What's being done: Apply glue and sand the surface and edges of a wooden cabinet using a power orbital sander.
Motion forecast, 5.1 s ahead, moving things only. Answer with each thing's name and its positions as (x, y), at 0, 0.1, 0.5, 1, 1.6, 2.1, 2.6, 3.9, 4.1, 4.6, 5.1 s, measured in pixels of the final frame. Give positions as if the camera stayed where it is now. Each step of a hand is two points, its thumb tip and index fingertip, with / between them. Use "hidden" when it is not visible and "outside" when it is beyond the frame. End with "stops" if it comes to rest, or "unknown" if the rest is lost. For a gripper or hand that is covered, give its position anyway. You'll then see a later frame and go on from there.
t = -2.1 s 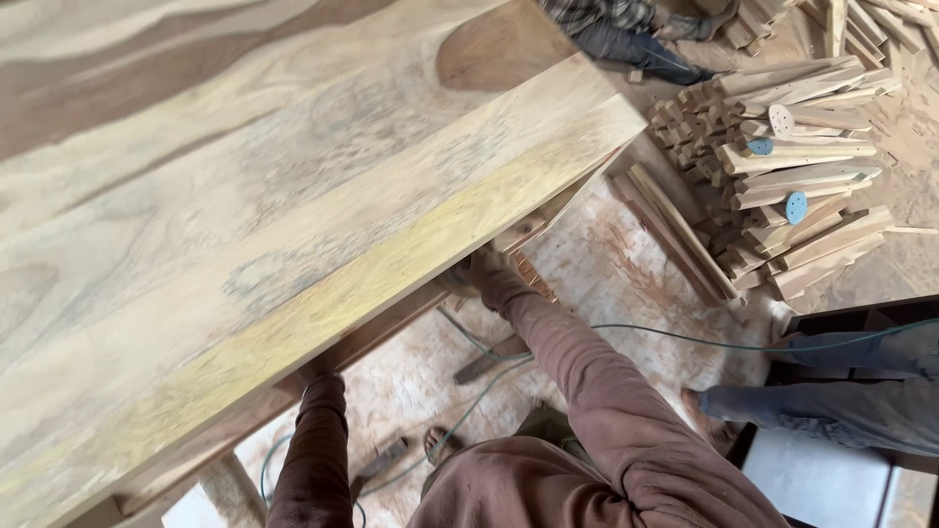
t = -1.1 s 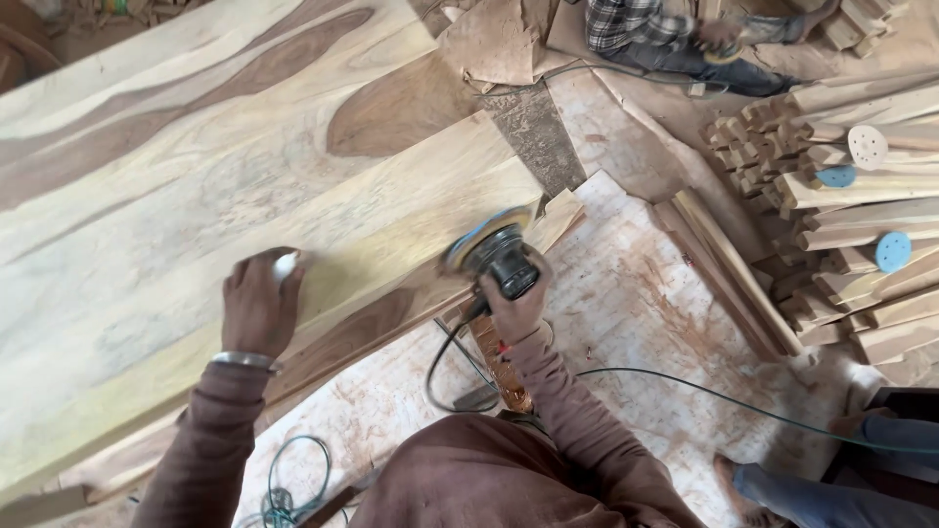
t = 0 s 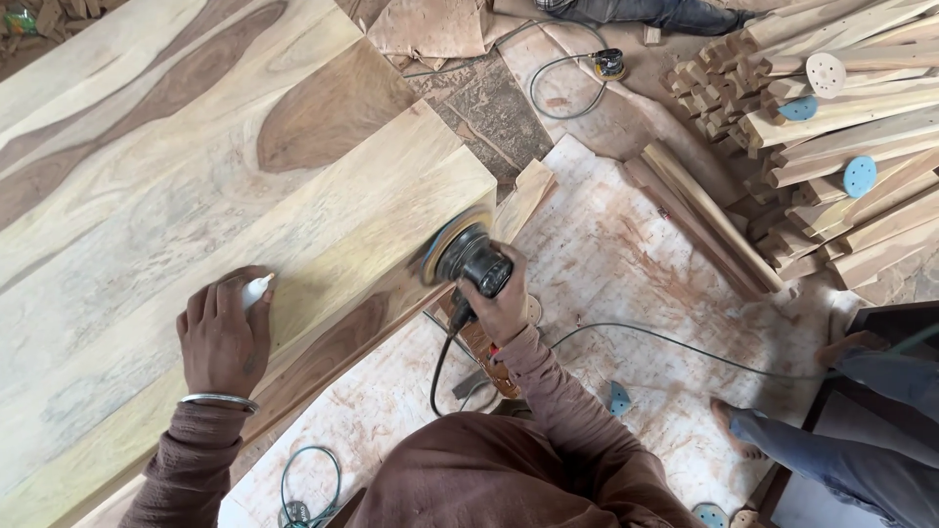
black orbital sander with blue disc: (471, 257) (479, 249) (502, 225) (492, 240) (487, 256) (447, 267) (457, 259) (486, 246) (490, 234) (492, 226) (500, 218)
small white glue bottle: (255, 290) (256, 290) (259, 285) (259, 285) (253, 282) (250, 281) (249, 279) (250, 277) (251, 277) (252, 284) (235, 303)
left hand: (265, 299)/(256, 277) (265, 298)/(255, 276) (265, 296)/(257, 274) (271, 290)/(250, 279) (265, 287)/(255, 269) (264, 284)/(254, 266) (264, 282)/(252, 266) (264, 277)/(250, 270) (266, 277)/(253, 270) (267, 282)/(253, 278) (263, 300)/(224, 292)
right hand: (458, 284)/(494, 245) (466, 274)/(505, 237) (486, 246)/(533, 219) (478, 260)/(520, 233) (476, 269)/(513, 250) (434, 298)/(477, 255) (443, 288)/(482, 245) (477, 264)/(514, 238) (479, 257)/(518, 227) (481, 254)/(520, 213) (488, 236)/(539, 200)

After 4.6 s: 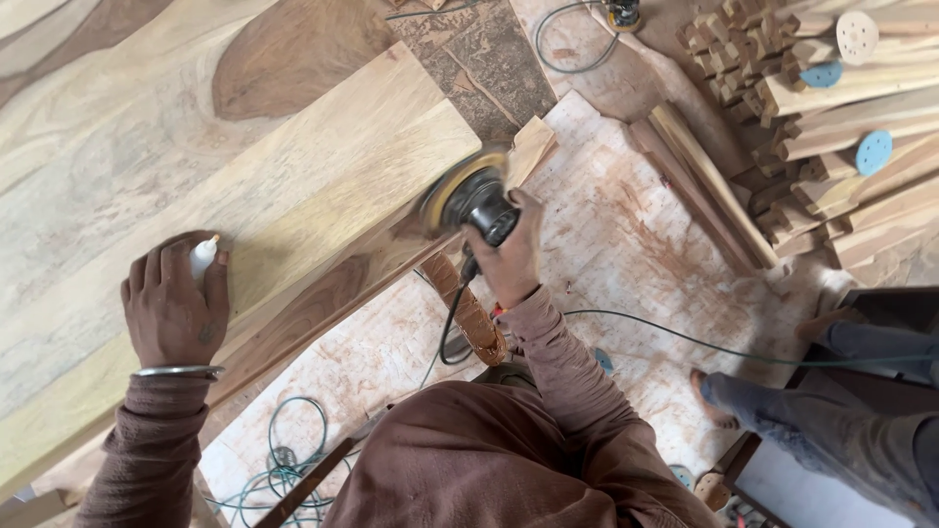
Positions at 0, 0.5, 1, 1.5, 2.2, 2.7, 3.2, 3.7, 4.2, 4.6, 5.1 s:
black orbital sander with blue disc: (480, 204) (490, 197) (476, 217) (433, 266) (379, 308) (252, 387) (395, 266) (514, 203) (450, 245) (350, 338) (184, 433)
small white glue bottle: (202, 255) (182, 277) (210, 301) (103, 409) (59, 449) (53, 459) (65, 427) (76, 432) (55, 414) outside outside
left hand: (220, 254)/(204, 248) (216, 274)/(169, 264) (285, 339)/(194, 275) (198, 427)/(76, 381) (137, 474)/(48, 416) (118, 470)/(52, 424) (135, 444)/(48, 395) (139, 427)/(75, 403) (83, 411)/(64, 395) (9, 474)/outside outside
right hand: (466, 235)/(512, 192) (475, 216)/(534, 181) (472, 231)/(507, 210) (426, 285)/(446, 279) (384, 320)/(395, 325) (243, 414)/(239, 421) (401, 281)/(418, 268) (527, 203)/(535, 197) (471, 249)/(482, 235) (358, 343)/(372, 327) (198, 444)/(210, 441)

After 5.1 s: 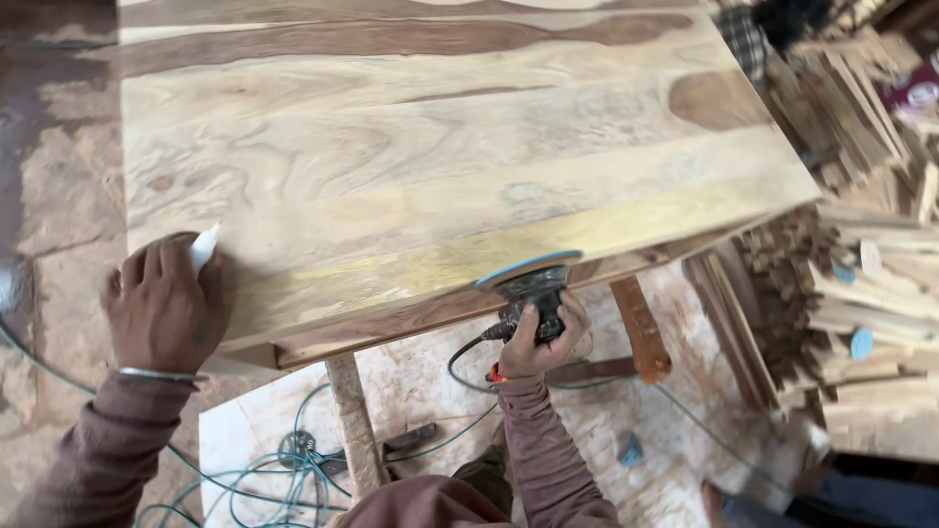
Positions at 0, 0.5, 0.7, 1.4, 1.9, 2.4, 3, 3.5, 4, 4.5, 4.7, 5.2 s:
black orbital sander with blue disc: (533, 293) (611, 271) (640, 263) (580, 276) (565, 283) (612, 268) (470, 294) (517, 291) (602, 269) (549, 285) (522, 291) (422, 326)
small white glue bottle: (202, 248) (167, 249) (153, 252) (147, 263) (148, 261) (157, 252) (174, 256) (157, 253) (73, 302) (85, 290) (147, 264) (204, 229)
left hand: (217, 258)/(192, 252) (183, 258)/(151, 254) (167, 263)/(140, 262) (160, 276)/(134, 275) (158, 275)/(135, 273) (169, 265)/(141, 261) (192, 261)/(154, 264) (164, 271)/(141, 266) (107, 308)/(84, 312) (114, 296)/(96, 291) (163, 270)/(146, 252) (210, 240)/(203, 213)
right hand: (545, 304)/(560, 305) (586, 297)/(639, 280) (628, 285)/(689, 277) (597, 290)/(605, 286) (585, 292)/(593, 287) (636, 283)/(649, 273) (466, 306)/(499, 304) (528, 298)/(543, 294) (557, 316)/(616, 278) (520, 313)/(557, 287) (502, 319)/(538, 292) (420, 334)/(454, 328)

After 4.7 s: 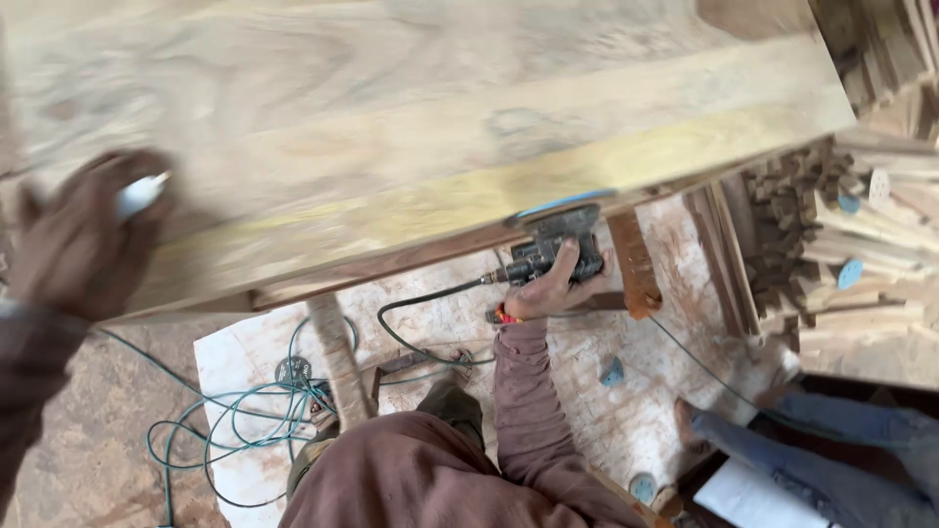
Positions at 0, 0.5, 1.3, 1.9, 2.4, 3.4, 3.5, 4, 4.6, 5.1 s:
black orbital sander with blue disc: (560, 239) (450, 272) (235, 326) (225, 329) (215, 330) (194, 331) (193, 334) (248, 310) (464, 251) (402, 269)
small white glue bottle: (141, 195) (203, 154) (193, 148) (188, 144) (194, 139) (204, 135) (205, 135) (199, 134) (196, 129) (143, 153)
left hand: (160, 203)/(138, 180) (213, 169)/(201, 135) (202, 163)/(193, 137) (197, 161)/(185, 136) (203, 158)/(189, 132) (214, 153)/(198, 133) (215, 153)/(197, 132) (205, 151)/(192, 129) (204, 146)/(189, 126) (167, 168)/(160, 138)
right hand: (539, 269)/(576, 240) (449, 281)/(485, 276) (232, 348)/(219, 356) (228, 359)/(207, 351) (217, 364)/(203, 352) (188, 366)/(170, 354) (191, 369)/(171, 353) (241, 345)/(242, 330) (448, 277)/(487, 258) (384, 286)/(446, 278)

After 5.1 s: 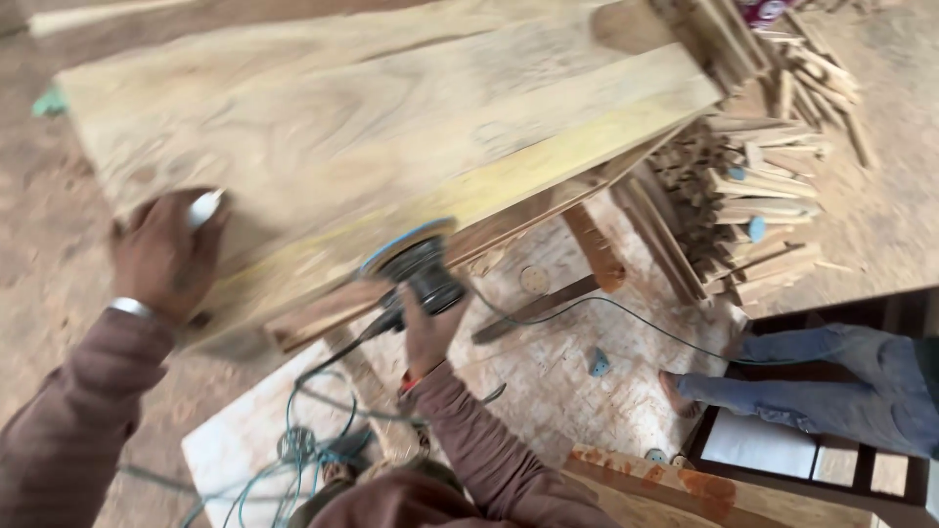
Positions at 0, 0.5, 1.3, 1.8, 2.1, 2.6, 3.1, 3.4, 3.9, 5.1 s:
black orbital sander with blue disc: (418, 270) (367, 304) (283, 372) (299, 342) (298, 353) (292, 341) (289, 371) (312, 354) (318, 344) (311, 372)
small white glue bottle: (204, 208) (224, 169) (311, 181) (305, 172) (312, 162) (299, 155) (292, 164) (294, 165) (285, 174) (281, 147)
left hand: (227, 215)/(214, 194) (231, 183)/(222, 161) (301, 195)/(297, 168) (300, 182)/(292, 158) (303, 178)/(296, 153) (297, 170)/(288, 149) (291, 177)/(287, 159) (292, 178)/(287, 160) (284, 188)/(280, 166) (289, 163)/(281, 143)
right hand: (409, 286)/(454, 269) (347, 330)/(397, 304) (267, 394)/(323, 353) (279, 358)/(338, 335) (287, 364)/(333, 348) (279, 354)/(328, 340) (308, 356)/(303, 355) (323, 348)/(340, 344) (329, 348)/(360, 340) (327, 360)/(329, 364)

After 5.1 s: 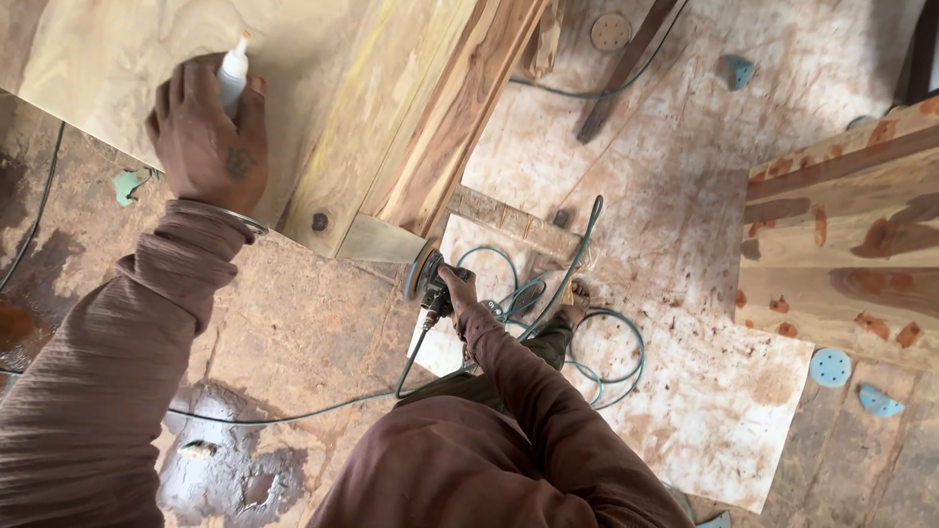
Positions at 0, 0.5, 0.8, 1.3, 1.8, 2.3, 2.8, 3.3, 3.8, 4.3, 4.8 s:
black orbital sander with blue disc: (434, 282) (423, 284) (421, 290) (437, 282) (433, 303) (441, 289) (440, 277) (433, 268) (426, 296) (442, 278) (449, 265)
small white glue bottle: (232, 76) (217, 71) (212, 74) (230, 94) (232, 88) (234, 88) (230, 93) (225, 91) (219, 97) (214, 108) (222, 103)
left hand: (250, 86)/(229, 74) (239, 85)/(215, 69) (234, 90)/(209, 74) (251, 110)/(228, 98) (251, 113)/(230, 82) (250, 115)/(232, 83) (249, 115)/(226, 80) (241, 114)/(223, 77) (237, 113)/(216, 82) (228, 105)/(209, 75) (233, 104)/(203, 75)
right hand: (439, 265)/(444, 268) (429, 275)/(440, 271) (427, 282)/(439, 277) (441, 275)/(447, 273) (440, 292)/(445, 292) (451, 280)/(444, 283) (449, 272)/(459, 269) (435, 269)/(454, 259) (431, 299)/(445, 288) (446, 281)/(455, 275) (451, 265)/(454, 237)

